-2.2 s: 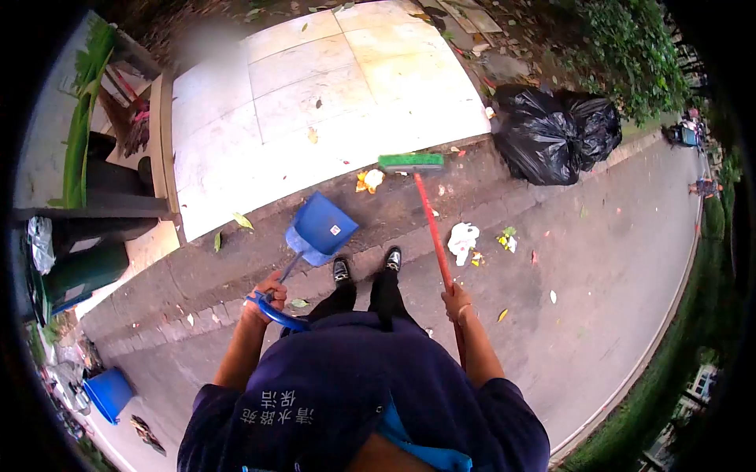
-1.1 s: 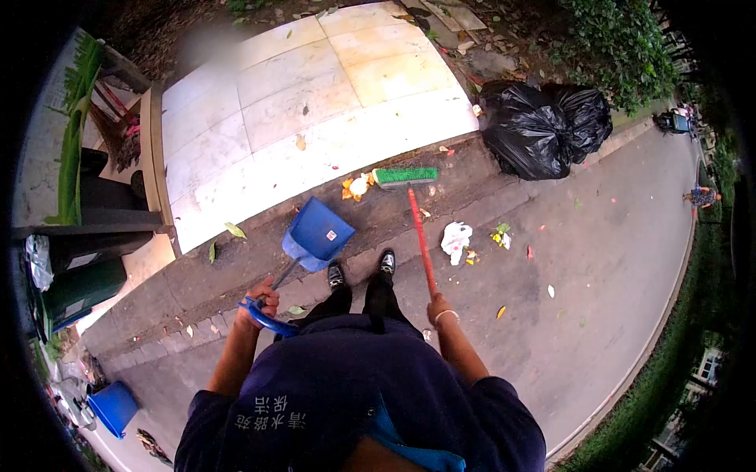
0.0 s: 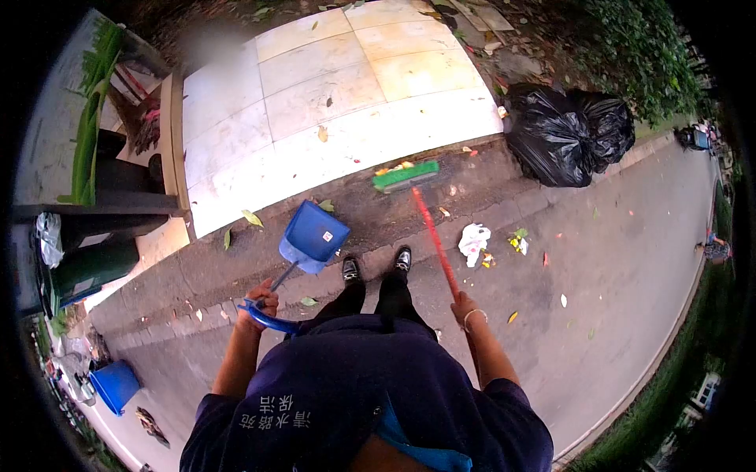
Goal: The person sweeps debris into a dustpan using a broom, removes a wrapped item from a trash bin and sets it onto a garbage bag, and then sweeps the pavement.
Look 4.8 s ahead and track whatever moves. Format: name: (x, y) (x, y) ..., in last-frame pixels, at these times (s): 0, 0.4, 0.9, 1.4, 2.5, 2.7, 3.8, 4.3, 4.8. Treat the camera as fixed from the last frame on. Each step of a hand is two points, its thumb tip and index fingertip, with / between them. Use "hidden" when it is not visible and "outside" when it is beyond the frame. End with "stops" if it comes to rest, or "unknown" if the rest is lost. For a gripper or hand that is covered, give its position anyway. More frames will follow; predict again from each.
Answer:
green broom with red handle: (431, 229) (483, 219) (492, 224) (434, 230) (481, 225) (489, 221) (500, 212) (444, 221) (433, 209)
blue long-handled dustpan: (313, 238) (333, 233) (347, 221) (321, 232) (359, 226) (378, 219) (384, 207) (374, 206) (368, 206)
left hand: (265, 290)/(269, 281) (280, 283)/(286, 275) (283, 277)/(291, 267) (273, 282)/(277, 271) (312, 277)/(311, 271) (336, 264)/(332, 262) (336, 231)/(340, 230) (325, 228)/(332, 230) (326, 235)/(325, 234)
right hand: (454, 303)/(460, 296) (490, 277)/(496, 274) (486, 271)/(489, 270) (437, 303)/(442, 295) (493, 278)/(496, 274) (502, 276)/(506, 271) (496, 245)/(498, 247) (465, 299)/(469, 292) (449, 283)/(451, 277)

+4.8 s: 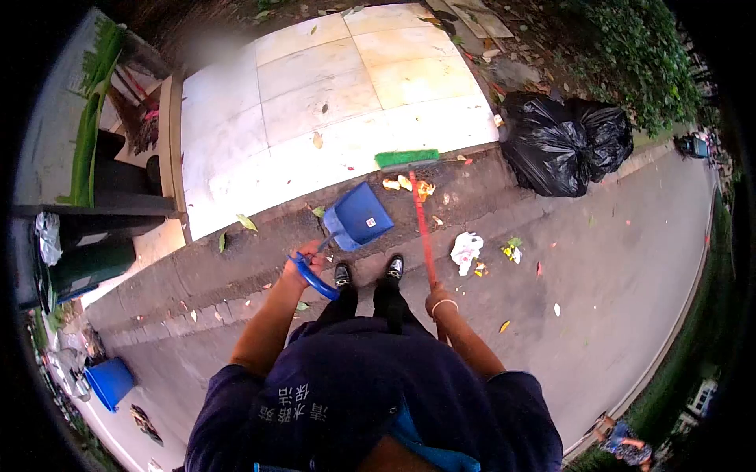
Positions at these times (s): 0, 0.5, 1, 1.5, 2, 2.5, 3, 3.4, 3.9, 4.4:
green broom with red handle: (422, 221) (456, 214) (419, 234) (484, 246) (441, 254) (400, 239) (486, 221) (491, 237) (431, 249) (420, 248)
blue long-handled dustpan: (356, 218) (356, 222) (357, 226) (366, 219) (370, 218) (336, 237) (341, 234) (373, 227) (369, 229) (364, 230)
orange fruit peel: hidden hidden hidden hidden hidden hidden hidden (424, 183) (389, 204) (387, 206)
left hand: (313, 246)/(313, 245) (314, 246)/(316, 242) (307, 248)/(304, 252) (325, 239)/(326, 240) (337, 231)/(337, 237) (321, 247)/(322, 253) (317, 252)/(321, 255) (323, 249)/(322, 252) (314, 243)/(314, 246) (310, 239)/(308, 243)
right hand: (435, 295)/(438, 289) (466, 286)/(469, 281) (441, 308)/(446, 300) (476, 304)/(482, 298) (443, 331)/(448, 326) (433, 311)/(439, 300) (475, 274)/(479, 270) (483, 275)/(485, 276) (443, 315)/(447, 309) (426, 317)/(433, 309)

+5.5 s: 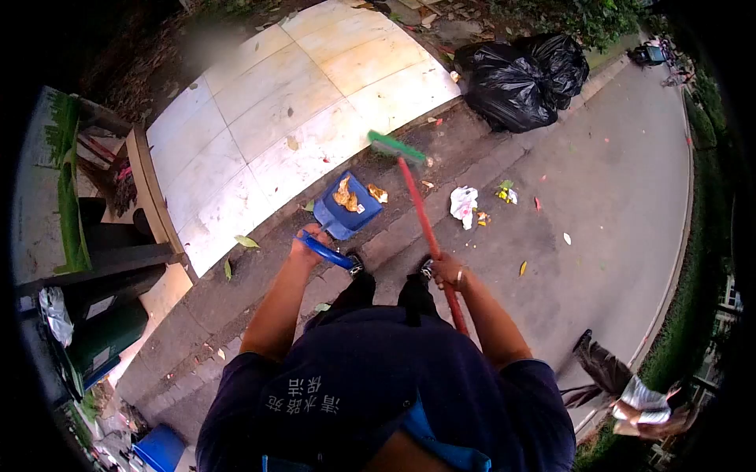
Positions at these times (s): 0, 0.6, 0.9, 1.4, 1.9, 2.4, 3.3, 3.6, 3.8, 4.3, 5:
green broom with red handle: (421, 210) (511, 239) (563, 233) (503, 257) (540, 269) (478, 297) (436, 354) (409, 393) (382, 416) (346, 335) (286, 170)
blue long-handled dustpan: (345, 208) (422, 214) (477, 226) (489, 229) (460, 248) (447, 257) (372, 352) (339, 383) (317, 400) (271, 388) (196, 297)
orange and white fruit peel: (377, 192) (445, 215) (496, 226) hidden hidden hidden hidden hidden hidden hidden hidden
orange fruit peel: (346, 196) (412, 204) (469, 217) hidden hidden hidden hidden hidden hidden hidden hidden
crumpled white plastic bag: (463, 205) (463, 205) (463, 205) (439, 241) (434, 234) (412, 252) (348, 272) (319, 280) (306, 293) (283, 298) (243, 281)
yellow and white wrapper scraps: (507, 195) (507, 195) (507, 195) (482, 205) (454, 216) hidden hidden hidden hidden hidden hidden
left hand: (312, 224)/(312, 231) (377, 260)/(380, 249) (444, 258)/(445, 249) (465, 249)/(463, 253) (441, 274)/(437, 280) (432, 267)/(434, 272) (398, 400)/(402, 392) (379, 415)/(382, 409) (356, 431)/(360, 424) (312, 429)/(315, 425) (239, 386)/(240, 372)
right hand: (433, 269)/(431, 266) (526, 299)/(520, 292) (555, 258)/(555, 260) (534, 316)/(526, 311) (545, 303)/(544, 301) (503, 348)/(497, 345) (533, 364)/(529, 357) (515, 399)/(504, 393) (473, 426)/(461, 418) (392, 358)/(392, 353) (311, 194)/(313, 196)

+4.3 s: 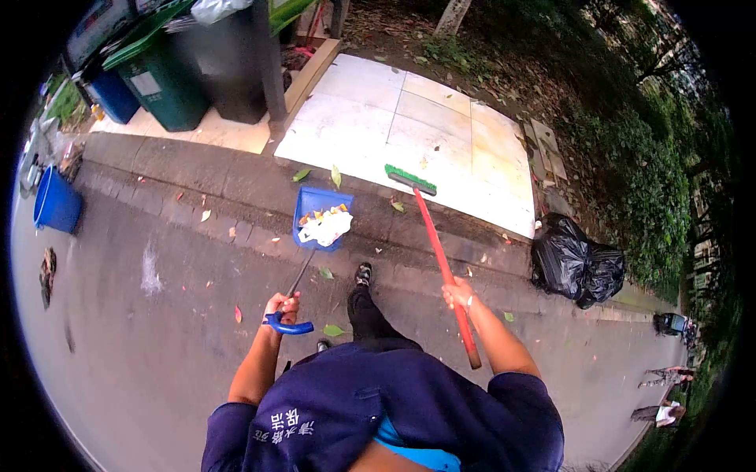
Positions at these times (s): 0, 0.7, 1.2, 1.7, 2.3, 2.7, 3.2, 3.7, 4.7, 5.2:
green broom with red handle: (435, 240) (448, 156) (432, 128) (346, 65) (354, 64) (374, 37) (375, 48) (414, 43) (453, 62) (466, 52)
blue long-handled dustpan: (321, 222) (340, 129) (328, 92) (296, 88) (282, 79) (322, 64) (335, 47) (346, 47) (380, 45) (381, 44)
crumpled white plastic bag: (326, 228) (324, 171) (321, 140) (299, 137) (285, 130) (322, 110) (330, 88) (336, 82) (363, 75) (362, 73)
left hand: (284, 299)/(296, 296) (300, 190)/(314, 186) (295, 144)/(308, 140) (261, 133)/(272, 134) (248, 113)/(258, 116) (291, 85)/(301, 88) (317, 56)/(324, 62) (324, 49)/(333, 52) (349, 34)/(356, 39) (348, 31)/(355, 38)
right hand: (443, 288)/(446, 285) (450, 179)/(449, 181) (462, 161)/(459, 162) (348, 76)/(349, 78) (391, 69)/(389, 72) (376, 47)/(375, 48) (391, 56)/(392, 63) (418, 51)/(417, 52) (453, 69)/(453, 70) (469, 57)/(470, 60)

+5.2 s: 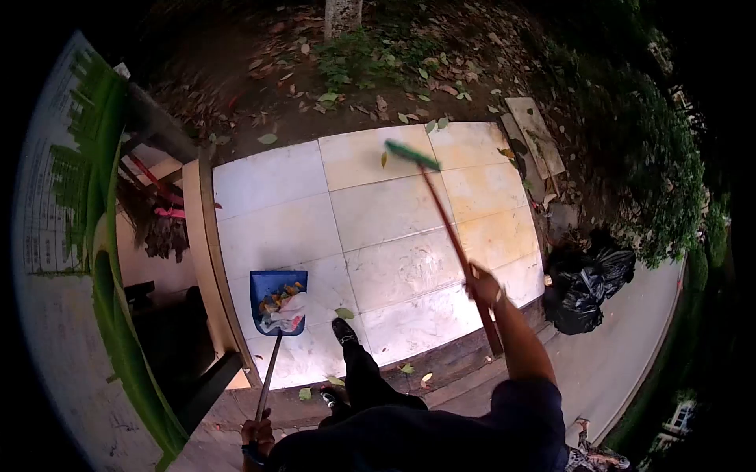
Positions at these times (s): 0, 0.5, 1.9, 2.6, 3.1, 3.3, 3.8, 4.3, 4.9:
green broom with red handle: (448, 224) (449, 162) (440, 333) (545, 190) (548, 232) (570, 244) (559, 228) (582, 258) (574, 239)
blue long-handled dustpan: (279, 303) (284, 292) (292, 330) (446, 252) (469, 240) (476, 233) (478, 234) (495, 245) (486, 238)
crumpled white plastic bag: (283, 314) (287, 304) (298, 340) (449, 262) (471, 251) (479, 244) (480, 245) (496, 255) (487, 248)
brown dry leaf: hidden hidden hidden hidden hidden (512, 217) (460, 249) stops
broad green leaf: hidden hidden hidden hidden (529, 196) (533, 216) (476, 274) stops
left hand: (255, 422)/(269, 412) (258, 416)/(271, 406) (256, 434)/(271, 428) (402, 375)/(415, 365) (437, 347)/(446, 338) (443, 340)/(454, 332) (443, 342)/(455, 334) (451, 333)/(463, 328) (454, 323)/(463, 320)
right hand: (465, 275)/(465, 269) (442, 191)/(443, 193) (457, 402)/(460, 394) (542, 229)/(540, 230) (558, 279)/(553, 287) (589, 302)/(584, 300) (557, 266)/(555, 273) (587, 308)/(582, 307) (572, 266)/(566, 269)

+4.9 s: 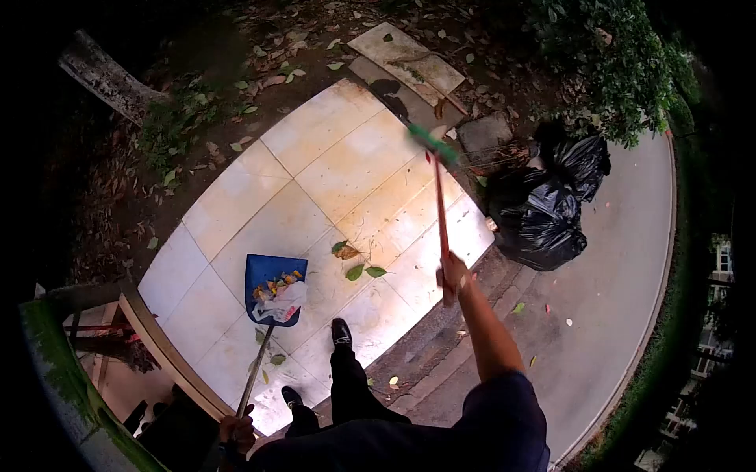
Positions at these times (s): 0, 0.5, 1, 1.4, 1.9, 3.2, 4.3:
green broom with red handle: (441, 205) (460, 171) (413, 217) (406, 279) (415, 209) (316, 464) outside
blue long-handled dustpan: (275, 291) (284, 283) (267, 291) (248, 308) (248, 315) (213, 434) outside
crumpled white plastic bag: (281, 303) (289, 296) (273, 304) (257, 320) (255, 327) (218, 440) outside
left hand: (234, 419)/(251, 410) (234, 419)/(251, 410) (235, 425)/(250, 414) (231, 430)/(244, 419) (234, 438)/(247, 428) outside outside
right hand: (450, 250)/(442, 259) (469, 225)/(465, 229) (425, 287)/(420, 294) (449, 372)/(448, 366) (431, 263)/(428, 274) outside outside

